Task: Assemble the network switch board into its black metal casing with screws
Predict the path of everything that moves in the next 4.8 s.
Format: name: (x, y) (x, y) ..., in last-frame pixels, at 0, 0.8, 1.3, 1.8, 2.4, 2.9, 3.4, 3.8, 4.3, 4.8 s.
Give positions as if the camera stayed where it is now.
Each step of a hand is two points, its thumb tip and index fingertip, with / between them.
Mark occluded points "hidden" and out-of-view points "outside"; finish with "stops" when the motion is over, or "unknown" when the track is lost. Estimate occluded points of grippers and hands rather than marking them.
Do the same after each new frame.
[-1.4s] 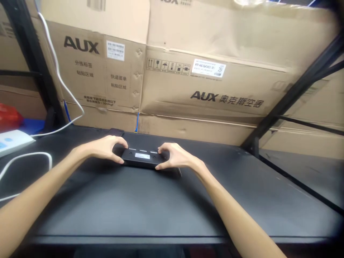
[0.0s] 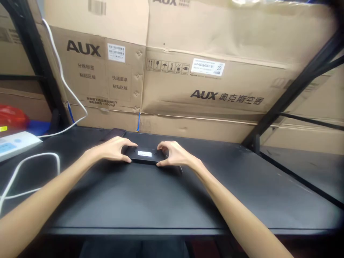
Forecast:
green and black screwdriver: (181, 168) (176, 155) (179, 144) (175, 136) (173, 134) (166, 135) (169, 134) (167, 134) (173, 145) (185, 157)
left hand: (131, 161)/(137, 146) (146, 163)/(150, 150) (153, 169)/(153, 150) (150, 166)/(151, 149) (153, 158)/(153, 150) (152, 158)/(151, 161) (152, 156)/(152, 159) (152, 155)/(151, 159) (151, 158)/(151, 161) (151, 171)/(154, 145)
right hand: (158, 166)/(158, 151) (169, 148)/(173, 144) (176, 137)/(178, 130) (175, 131)/(179, 121) (175, 127)/(182, 119) (169, 128)/(176, 121) (172, 126)/(181, 119) (171, 128)/(180, 120) (175, 144)/(183, 137) (186, 158)/(188, 156)

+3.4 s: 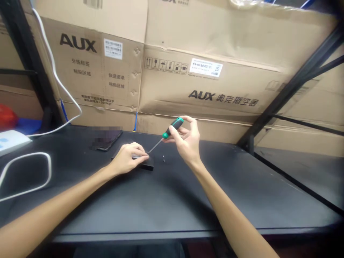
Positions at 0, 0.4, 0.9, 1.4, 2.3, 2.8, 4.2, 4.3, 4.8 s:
green and black screwdriver: (167, 134) (165, 135) (170, 146) (182, 158) (175, 158) (174, 155) (174, 160) stops
left hand: (149, 156)/(149, 160) (149, 156)/(148, 159) (148, 158)/(148, 162) (148, 171)/(152, 146) (147, 171)/(150, 148) (147, 170)/(150, 148) (148, 173)/(151, 151) stops
right hand: (170, 126)/(179, 119) (169, 128)/(178, 120) (173, 144)/(180, 138) (183, 159)/(185, 157) (178, 158)/(178, 159) (174, 160)/(177, 157) (170, 165)/(175, 162) (170, 163)/(176, 164) (171, 162)/(178, 164)

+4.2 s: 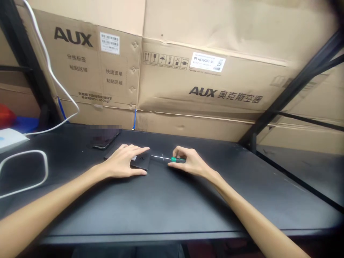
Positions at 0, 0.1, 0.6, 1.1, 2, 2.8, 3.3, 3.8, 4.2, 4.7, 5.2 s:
green and black screwdriver: (173, 159) (174, 159) (174, 159) (174, 159) (174, 160) (171, 160) (172, 160) (173, 161) (180, 155) (174, 157) (169, 160)
right hand: (169, 164)/(174, 161) (169, 162)/(175, 163) (170, 161)/(177, 163) (170, 161)/(176, 163) (170, 163)/(176, 162) (170, 160)/(174, 164) (171, 159)/(174, 165) (171, 161)/(176, 165) (178, 155)/(182, 160) (173, 156)/(177, 164) (168, 159)/(174, 169)

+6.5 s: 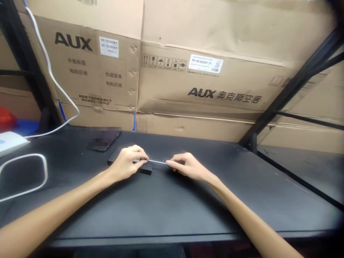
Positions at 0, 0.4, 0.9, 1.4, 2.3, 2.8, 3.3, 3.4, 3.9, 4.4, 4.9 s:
green and black screwdriver: (168, 163) (168, 162) (166, 162) (175, 167) (175, 167) (176, 168) (176, 168) (175, 168) (176, 168) (175, 167) (173, 167)
left hand: (147, 159)/(149, 161) (146, 158)/(147, 159) (147, 160)/(149, 159) (140, 172)/(148, 152) (142, 171)/(146, 150) stops
right hand: (166, 162)/(173, 172) (166, 162)/(172, 171) (166, 162)/(170, 170) (174, 166)/(180, 172) (172, 172)/(174, 169) (174, 174)/(178, 169) (174, 172)/(176, 172) (174, 171)/(176, 173) (172, 175)/(176, 169) (171, 170)/(175, 172) (172, 166)/(176, 172)

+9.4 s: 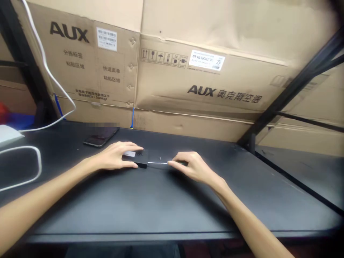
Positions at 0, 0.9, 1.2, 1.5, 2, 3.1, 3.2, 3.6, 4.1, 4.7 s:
black metal network switch casing: (132, 157) (132, 156) (132, 157) (134, 157) (132, 157) (128, 158) (128, 158) (133, 169) (135, 162) (134, 163)
green and black screwdriver: (169, 163) (172, 165) (168, 167) (174, 167) (181, 157) (180, 156) (179, 157) (179, 157) (174, 158) (167, 162)
right hand: (169, 163)/(174, 168) (167, 168)/(174, 169) (166, 168)/(170, 172) (168, 173)/(171, 161) (179, 159)/(180, 159) (176, 158)/(178, 159) (176, 159)/(178, 160) (176, 158)/(178, 160) (170, 160)/(172, 162) (164, 165)/(166, 166)

